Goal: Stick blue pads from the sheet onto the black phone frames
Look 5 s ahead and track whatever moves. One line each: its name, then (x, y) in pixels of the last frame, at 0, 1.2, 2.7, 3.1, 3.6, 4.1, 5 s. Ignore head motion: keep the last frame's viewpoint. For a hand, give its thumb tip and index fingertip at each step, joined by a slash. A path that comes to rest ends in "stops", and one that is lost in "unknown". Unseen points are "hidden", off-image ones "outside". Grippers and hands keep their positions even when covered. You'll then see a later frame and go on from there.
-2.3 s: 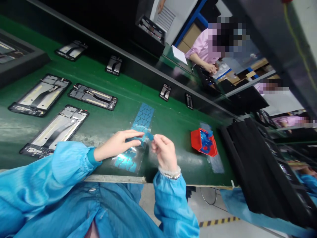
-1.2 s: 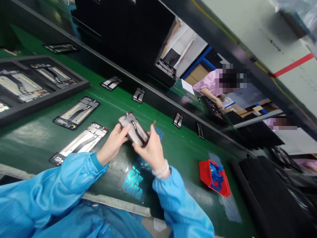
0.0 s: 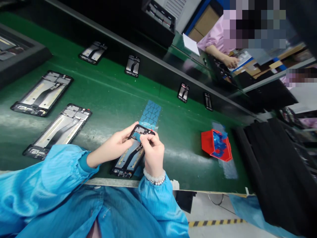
black phone frame: (132, 153) (132, 154) (131, 155) (130, 157) (128, 158) (133, 150) (134, 148)
small blue-backed pad: (137, 137) (136, 139) (136, 139) (137, 137) (137, 136) (138, 134) (126, 128)
left hand: (137, 141)/(139, 122) (135, 137)/(139, 129) (133, 137)/(137, 122) (134, 143)/(137, 122) (134, 144)/(137, 124) (135, 141)/(140, 124) (136, 129)/(134, 120)
right hand: (142, 136)/(141, 141) (140, 138)/(140, 143) (141, 137)/(148, 131) (138, 140)/(137, 138) (139, 138)/(136, 140) (225, 151)/(222, 147) (143, 151)/(141, 145)

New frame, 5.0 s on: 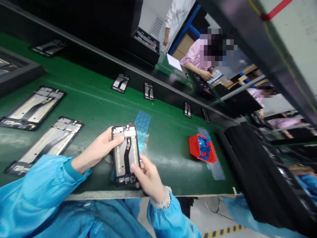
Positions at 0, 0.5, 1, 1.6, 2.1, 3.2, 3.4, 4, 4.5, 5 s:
black phone frame: (126, 155) (172, 104) (178, 105) stops
black phone frame: (149, 91) (149, 91) (149, 91) (149, 91) (149, 91) (149, 91) (163, 91) (125, 143) (122, 152) (122, 152)
clear sheet of blue pads: (140, 136) (140, 136) (136, 144) (133, 146) (131, 141) (134, 127) stops
small blue-backed pad: hidden hidden hidden (136, 154) (134, 147) hidden hidden (141, 143) (130, 143) (129, 143)
left hand: (128, 137)/(127, 129) (127, 155)/(132, 139) (130, 155)/(130, 151) (135, 160)/(140, 150) (132, 145)/(133, 147) (121, 132)/(119, 123) (123, 133)/(121, 126) (125, 138)/(129, 126) (126, 146)/(131, 133) (126, 146)/(131, 134)
right hand: (135, 159)/(133, 153) (173, 105)/(174, 106) (139, 154)/(137, 152) (140, 152)/(138, 156) (139, 150)/(140, 145) (154, 108)/(160, 106) (161, 98)/(173, 96) (141, 146)/(140, 148) (134, 144)/(133, 149) (133, 144)/(133, 149)

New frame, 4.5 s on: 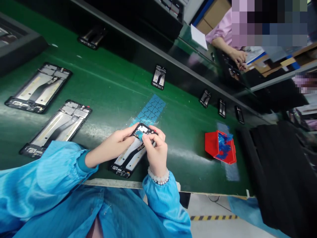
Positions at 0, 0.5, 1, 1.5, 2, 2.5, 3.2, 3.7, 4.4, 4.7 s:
black phone frame: (132, 151) (133, 151) (133, 153) (136, 154) (140, 155) (138, 153) (131, 155) (133, 147) (135, 156) (133, 157)
small blue-backed pad: (139, 135) (139, 135) (137, 137) (137, 138) (138, 137) (138, 135) (137, 130) (135, 127) (136, 135) (136, 134)
left hand: (135, 137)/(142, 124) (135, 137)/(141, 124) (137, 135)/(139, 135) (137, 138)/(140, 131) (134, 139)/(138, 130) (137, 142)/(142, 122) (135, 141)/(139, 123) (139, 135)/(138, 119) (134, 132)/(137, 128) (134, 136)/(140, 127)
right hand: (144, 136)/(143, 141) (143, 136)/(142, 141) (142, 137)/(141, 143) (141, 139)/(141, 146) (140, 138)/(155, 129) (142, 138)/(152, 130) (140, 136)/(137, 137) (225, 151)/(220, 152) (144, 145)/(139, 135) (142, 148)/(137, 137)

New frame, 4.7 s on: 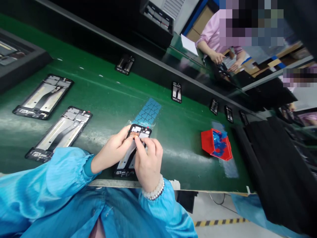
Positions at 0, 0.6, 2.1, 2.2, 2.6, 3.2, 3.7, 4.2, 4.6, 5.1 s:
black phone frame: (131, 152) (132, 159) (188, 102) stops
black phone frame: (177, 92) (177, 92) (184, 94) (181, 103) (166, 142) stops
clear sheet of blue pads: (145, 120) (145, 120) (145, 120) (145, 120) (145, 120) (135, 130) (136, 133) (137, 126) stops
small blue-backed pad: (134, 135) (139, 141) hidden hidden hidden hidden hidden hidden hidden hidden
small blue-backed pad: hidden hidden hidden hidden hidden hidden (149, 145) (144, 147) (144, 150) (155, 146)
left hand: (133, 137)/(138, 129) (131, 146)/(143, 132) (135, 147)/(140, 132) (134, 147)/(138, 131) (131, 154)/(138, 134) (132, 150)/(132, 145) (140, 148)/(144, 140) (143, 146)/(142, 145) (143, 149)/(141, 148) (141, 141)/(141, 138)
right hand: (140, 148)/(136, 138) (144, 144)/(134, 140) (183, 99)/(191, 99) unknown

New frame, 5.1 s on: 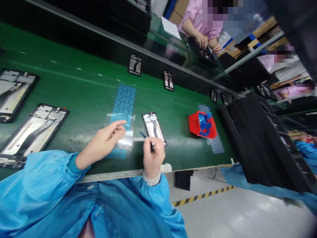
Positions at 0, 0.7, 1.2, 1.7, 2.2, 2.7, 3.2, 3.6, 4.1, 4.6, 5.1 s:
black phone frame: (154, 129) (125, 148) (124, 149) (123, 149) (121, 149) (120, 150) (122, 150) (119, 152) (118, 152) (115, 152) (117, 149)
small blue-backed pad: (143, 134) (129, 133) (130, 132) (128, 133) (128, 135) (126, 137) hidden hidden hidden hidden (126, 133)
left hand: (126, 131)/(127, 128) (126, 135)/(129, 122) (126, 136)/(129, 123) (125, 137)/(129, 122) (126, 132)/(128, 132) (125, 134)/(126, 133) (125, 136)/(127, 132) (125, 136)/(129, 128) (125, 144)/(131, 126) (124, 142)/(126, 123) (125, 139)/(127, 122)
right hand: (145, 140)/(148, 139) (136, 133)/(134, 138) (135, 133)/(133, 138) (133, 133)/(132, 138) (131, 135)/(130, 139) (130, 136)/(129, 140) (128, 136)/(139, 127) (128, 137)/(138, 131) (130, 135)/(140, 136) (127, 137)/(124, 136) (133, 136)/(130, 137)

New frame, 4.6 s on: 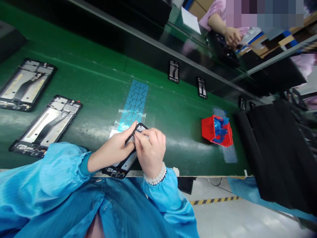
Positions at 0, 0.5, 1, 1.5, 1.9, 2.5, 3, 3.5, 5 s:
black phone frame: (126, 153) (129, 150) (127, 139) (126, 155) (125, 156) (130, 140) (163, 68) (168, 69) (168, 69)
black phone frame: (174, 71) (174, 71) (174, 71) (174, 71) (174, 71) (174, 71) (174, 71) hidden (160, 139)
small blue-backed pad: hidden (136, 132) (129, 124) (129, 124) (129, 124) (129, 124) hidden hidden hidden
left hand: (133, 140)/(137, 121) (135, 138)/(138, 120) (127, 120)/(132, 119) (129, 139)/(133, 118) (129, 142)/(137, 119) (131, 133)/(127, 107) (129, 132)/(132, 119) (126, 124)/(130, 116) (135, 138)/(137, 139)
right hand: (137, 136)/(135, 135) (143, 136)/(140, 137) (239, 114)/(234, 124) (138, 137)/(130, 133) (141, 138)/(134, 135) (148, 139)/(145, 129) (166, 69)/(168, 70) unknown

